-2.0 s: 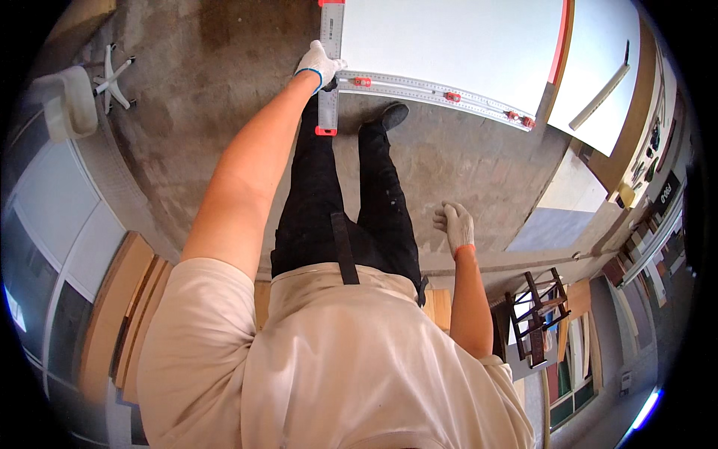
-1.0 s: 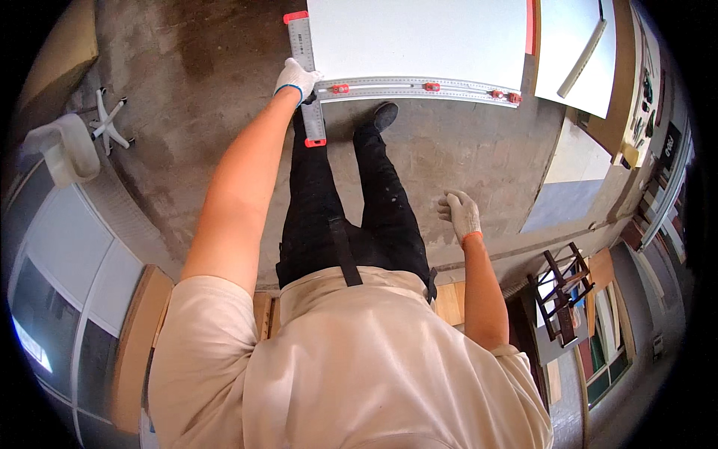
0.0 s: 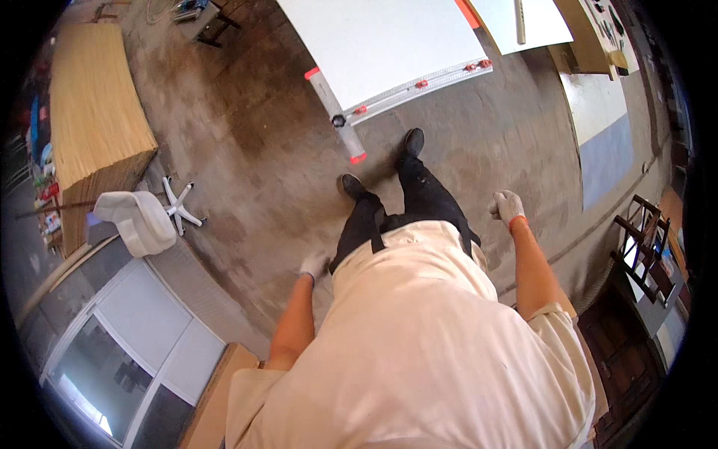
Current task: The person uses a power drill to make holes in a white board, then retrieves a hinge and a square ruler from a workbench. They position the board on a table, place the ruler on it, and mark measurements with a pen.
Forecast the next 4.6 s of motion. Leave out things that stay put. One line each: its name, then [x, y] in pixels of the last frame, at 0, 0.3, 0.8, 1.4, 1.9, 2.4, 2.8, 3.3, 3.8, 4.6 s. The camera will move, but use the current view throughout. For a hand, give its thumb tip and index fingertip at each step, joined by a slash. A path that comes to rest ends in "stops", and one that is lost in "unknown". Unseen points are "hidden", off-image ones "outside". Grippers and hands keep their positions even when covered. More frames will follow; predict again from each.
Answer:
left hand: [327, 251]/[325, 251] [286, 217]/[289, 214] [299, 255]/[295, 258] [296, 235]/[299, 233] [280, 233]/[283, 231] [277, 222]/[279, 220] [275, 220]/[277, 217] [230, 205]/[234, 204] [216, 174]/[221, 172] [218, 173]/[221, 171]
right hand: [496, 193]/[493, 194] [465, 224]/[464, 223] [455, 236]/[455, 236] [459, 232]/[459, 230] [450, 222]/[450, 222] [445, 198]/[442, 202] [445, 159]/[441, 162] [399, 238]/[399, 239] [379, 219]/[377, 222] [395, 192]/[390, 198]

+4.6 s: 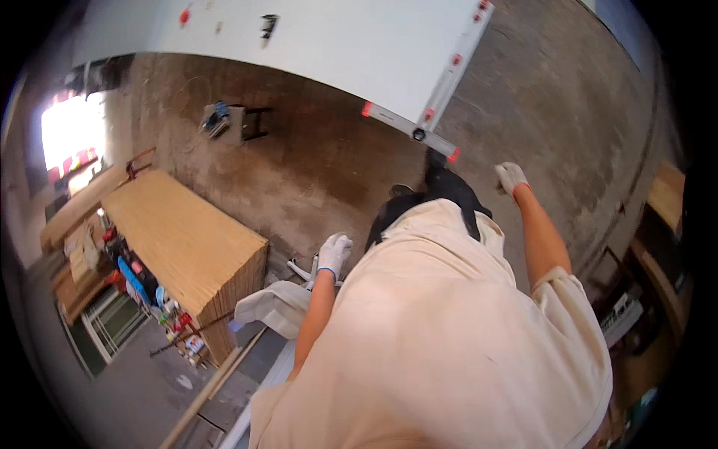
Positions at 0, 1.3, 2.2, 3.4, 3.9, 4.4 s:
left hand: [345, 237]/[346, 233] [298, 157]/[301, 161] [276, 131]/[281, 132] [302, 149]/[298, 172] [315, 147]/[319, 181] [321, 158]/[323, 189]
right hand: [498, 168]/[498, 175] [469, 186]/[470, 190] [407, 162]/[410, 167] [161, 118]/[174, 117] [174, 114]/[187, 115] [180, 112]/[186, 108]

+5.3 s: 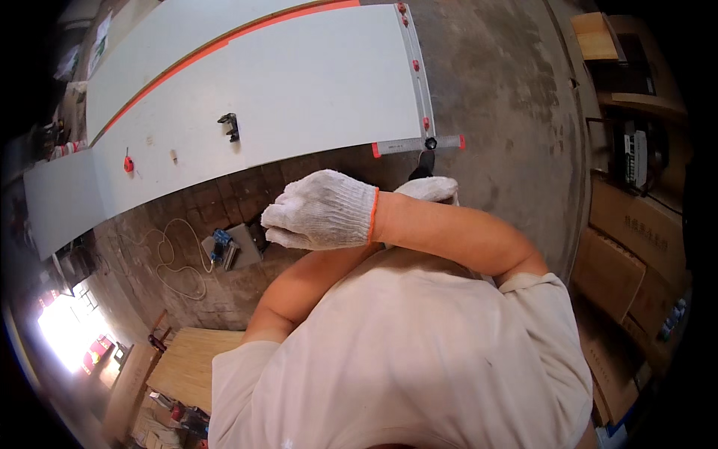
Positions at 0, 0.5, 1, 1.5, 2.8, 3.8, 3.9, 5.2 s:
left hand: [439, 197]/[448, 219] [427, 208]/[435, 226] [342, 200]/[338, 208] [378, 258]/[383, 266] [488, 183]/[490, 178] [497, 189]/[498, 188] [496, 189]/[498, 188] [484, 173]/[486, 180]
right hand: [277, 232]/[295, 225] [286, 231]/[305, 224] [463, 243]/[445, 227] [561, 228]/[551, 224] [506, 194]/[498, 191] [515, 200]/[508, 201] [516, 199]/[509, 201] [497, 192]/[483, 196]

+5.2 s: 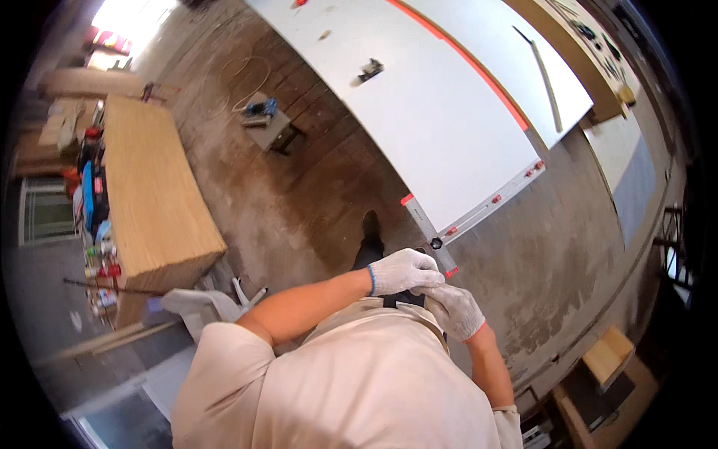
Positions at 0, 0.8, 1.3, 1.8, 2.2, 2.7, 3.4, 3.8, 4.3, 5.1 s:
black pen: [522, 35] [522, 35] [522, 35] [522, 35] [522, 35] [522, 35] [522, 35] [516, 30] [523, 29] [581, 222]
left hand: [439, 278]/[434, 286] [293, 274]/[290, 272] [326, 209]/[329, 201] [332, 261]/[334, 260] [395, 290]/[395, 288] [438, 282]/[436, 280] [521, 285]/[518, 286] [603, 279]/[599, 281] [605, 267]/[600, 268] [487, 318]/[485, 317]
right hand: [430, 300]/[419, 289] [458, 287]/[459, 291] [441, 327]/[437, 331] [470, 341]/[467, 342] [498, 364]/[496, 365] [557, 315]/[554, 317] [573, 103]/[571, 101] [522, 38]/[516, 33] [525, 36]/[517, 26] [574, 217]/[567, 221]

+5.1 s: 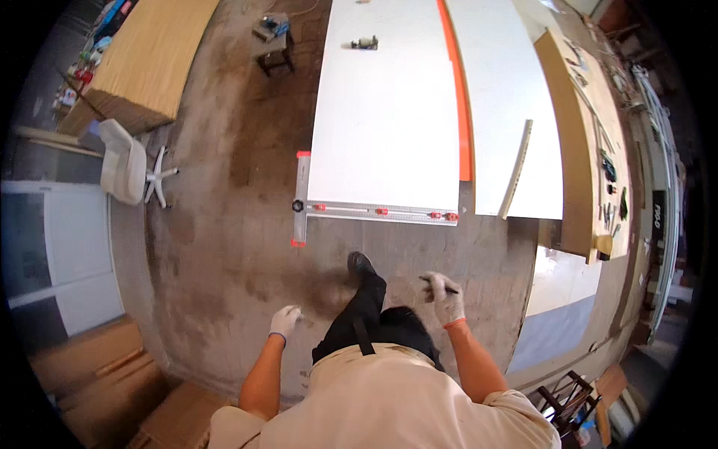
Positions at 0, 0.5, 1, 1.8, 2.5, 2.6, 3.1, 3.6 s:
black pen: [439, 285] [407, 315] [357, 242] [331, 225] stops
left hand: [298, 308]/[299, 308] [276, 273]/[280, 271] [294, 194]/[293, 189] [307, 189]/[310, 185] stops
right hand: [435, 276]/[427, 275] [401, 307]/[399, 303] [357, 240]/[355, 238] [327, 221]/[326, 217] stops

